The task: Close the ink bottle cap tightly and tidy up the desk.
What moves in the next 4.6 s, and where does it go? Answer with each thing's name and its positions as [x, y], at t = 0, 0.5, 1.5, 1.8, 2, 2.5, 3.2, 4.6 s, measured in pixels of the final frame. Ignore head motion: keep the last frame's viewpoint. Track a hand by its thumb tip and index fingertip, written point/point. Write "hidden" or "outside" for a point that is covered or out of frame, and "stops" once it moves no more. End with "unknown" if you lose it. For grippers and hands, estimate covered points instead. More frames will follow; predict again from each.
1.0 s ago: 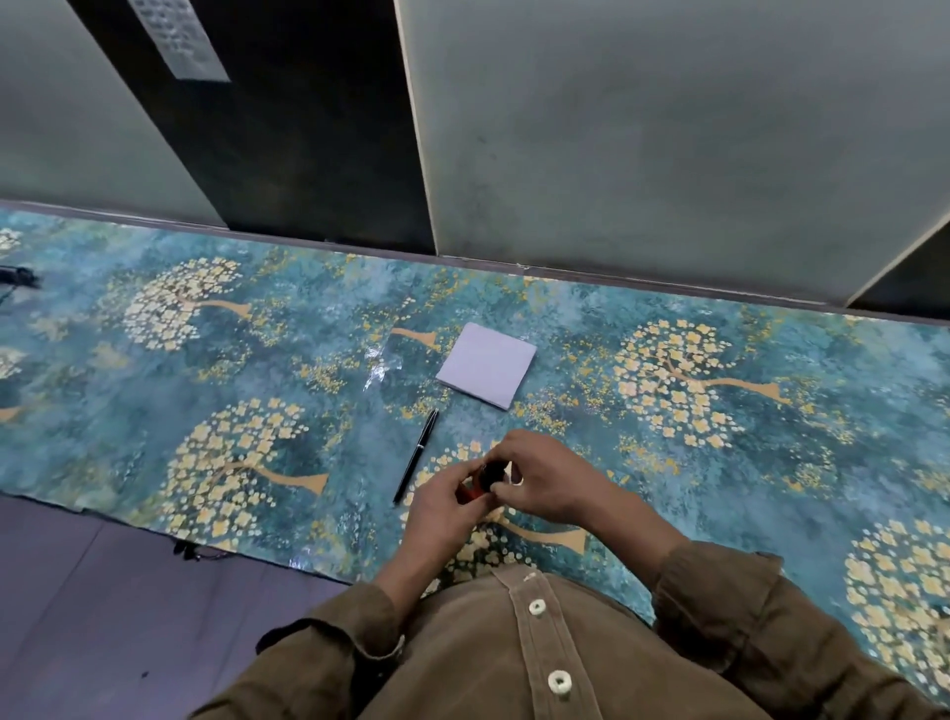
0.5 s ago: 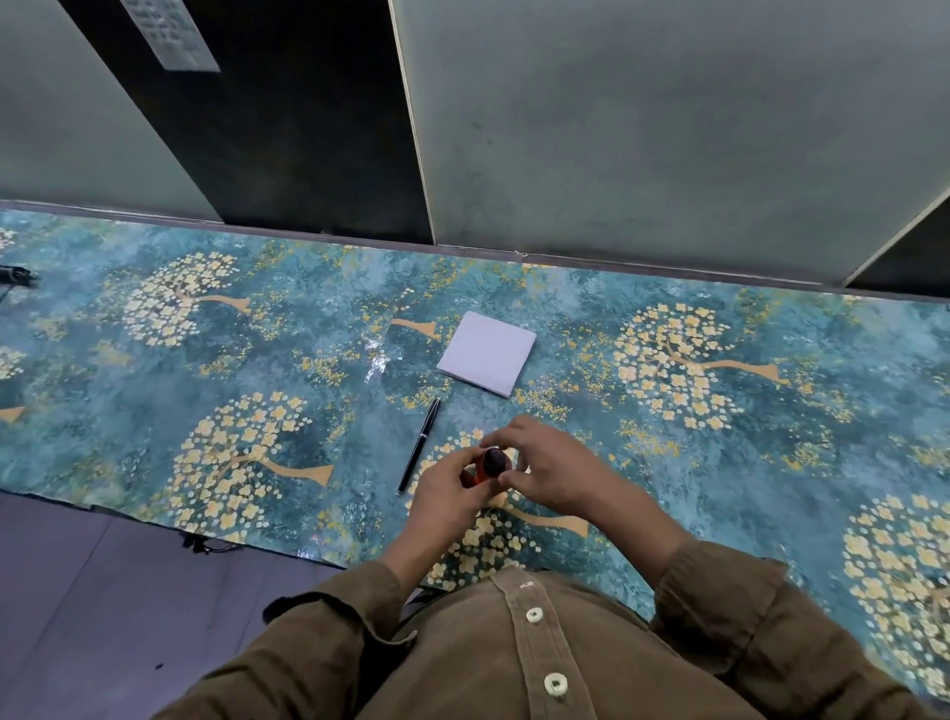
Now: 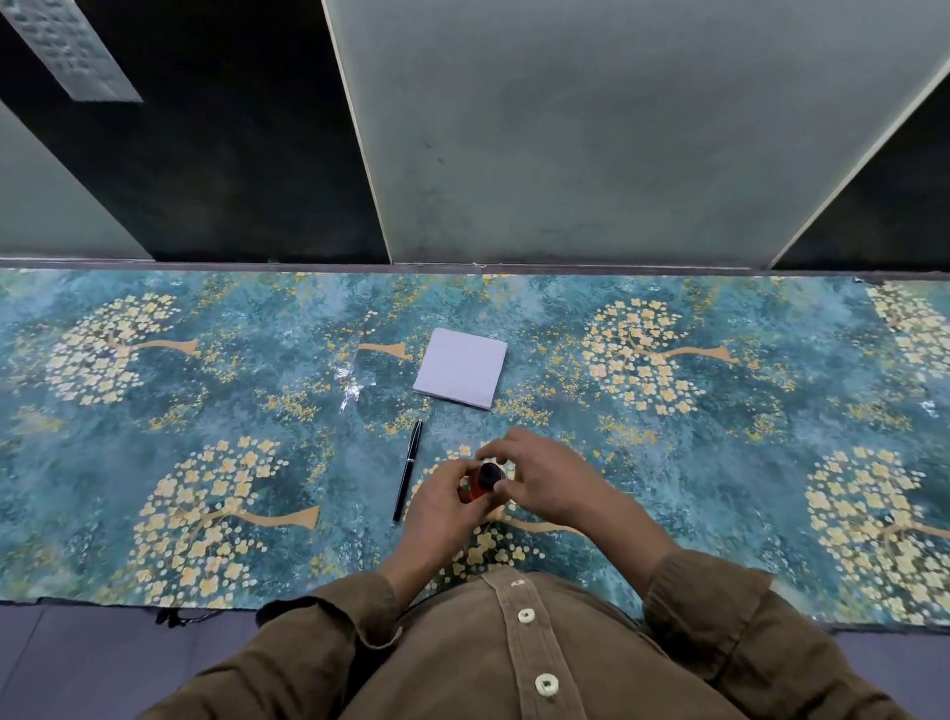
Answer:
right hand: [491, 481]/[476, 453] [470, 486]/[484, 448] [471, 483]/[494, 465] [481, 485]/[482, 466] [467, 479]/[500, 471] [467, 479]/[501, 469] [469, 488]/[490, 459] [478, 484]/[479, 455]

